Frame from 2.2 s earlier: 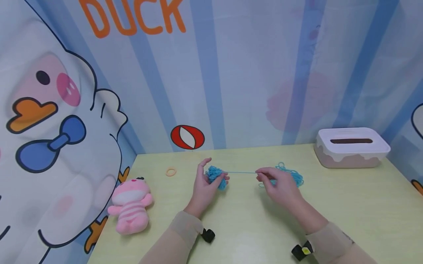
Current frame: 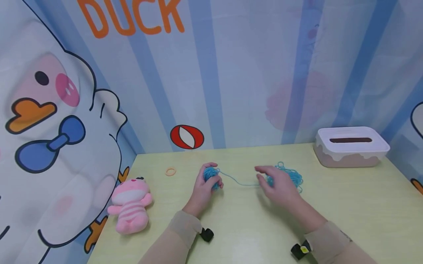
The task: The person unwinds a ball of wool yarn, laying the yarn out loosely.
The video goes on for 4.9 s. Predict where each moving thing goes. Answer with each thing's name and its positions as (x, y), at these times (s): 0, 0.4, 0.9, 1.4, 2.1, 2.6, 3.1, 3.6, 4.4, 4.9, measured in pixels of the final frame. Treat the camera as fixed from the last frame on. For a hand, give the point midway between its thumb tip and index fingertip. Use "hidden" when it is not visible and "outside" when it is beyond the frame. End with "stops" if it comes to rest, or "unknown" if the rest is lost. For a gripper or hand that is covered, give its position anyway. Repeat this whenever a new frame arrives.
loose pile of blue yarn: (289, 177) (289, 177) (289, 177) (289, 177) (283, 179) (277, 180) (286, 178) stops
right hand: (253, 169) (225, 174) (238, 173) (261, 171) (290, 172) (270, 170) (225, 180) (241, 176) (280, 167) (293, 176)

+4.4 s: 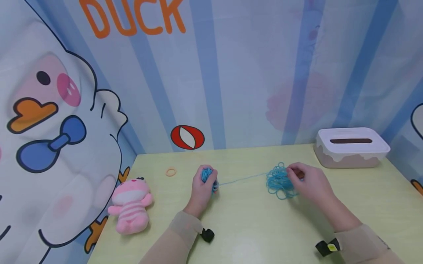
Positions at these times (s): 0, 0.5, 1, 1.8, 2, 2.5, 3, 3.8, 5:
blue yarn ball: (209, 177) (210, 177) (211, 178) (217, 179) (217, 180) (214, 179) stops
left hand: (215, 167) (217, 167) (218, 167) (222, 167) (223, 166) (218, 167) (215, 163) (218, 165) (213, 165)
right hand: (280, 167) (293, 176) (281, 169) (233, 173) (240, 169) (265, 165) (292, 167) (262, 170) (239, 184)

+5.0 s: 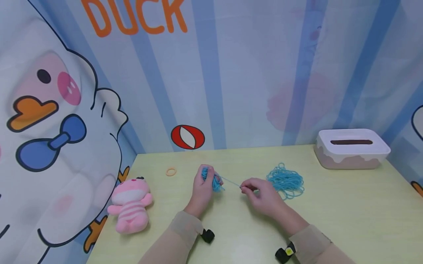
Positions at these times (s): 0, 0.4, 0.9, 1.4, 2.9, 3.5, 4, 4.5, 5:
loose pile of blue yarn: (286, 180) (286, 180) (280, 181) (284, 182) (282, 173) (282, 173) (282, 173) (280, 174) (280, 175)
left hand: (214, 165) (218, 167) (214, 166) (213, 164) (217, 166) (223, 167) (219, 168) (216, 166) (216, 164)
right hand: (239, 184) (254, 180) (278, 173) (291, 175) (246, 172) (234, 173) (263, 173) (287, 174) (282, 171)

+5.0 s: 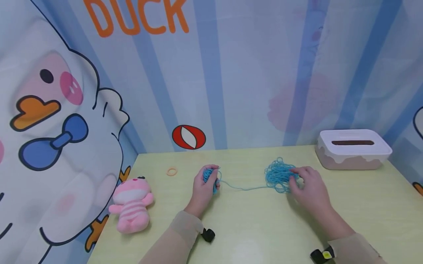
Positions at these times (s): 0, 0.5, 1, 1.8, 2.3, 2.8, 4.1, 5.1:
right hand: (283, 171) (228, 178) (228, 183) (261, 177) (283, 172) (295, 175) (234, 175) (288, 167)

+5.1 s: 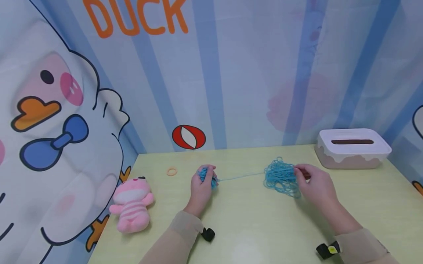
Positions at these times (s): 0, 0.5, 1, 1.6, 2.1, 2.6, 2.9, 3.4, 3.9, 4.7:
right hand: (287, 167) (291, 173) (235, 180) (229, 182) (256, 174) (284, 170) (286, 176) (291, 176) (234, 178) (236, 180)

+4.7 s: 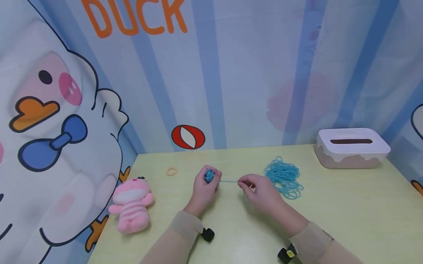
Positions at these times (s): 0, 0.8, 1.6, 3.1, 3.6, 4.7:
right hand: (236, 180) (265, 173) (290, 174) (226, 179) (250, 175) (289, 173)

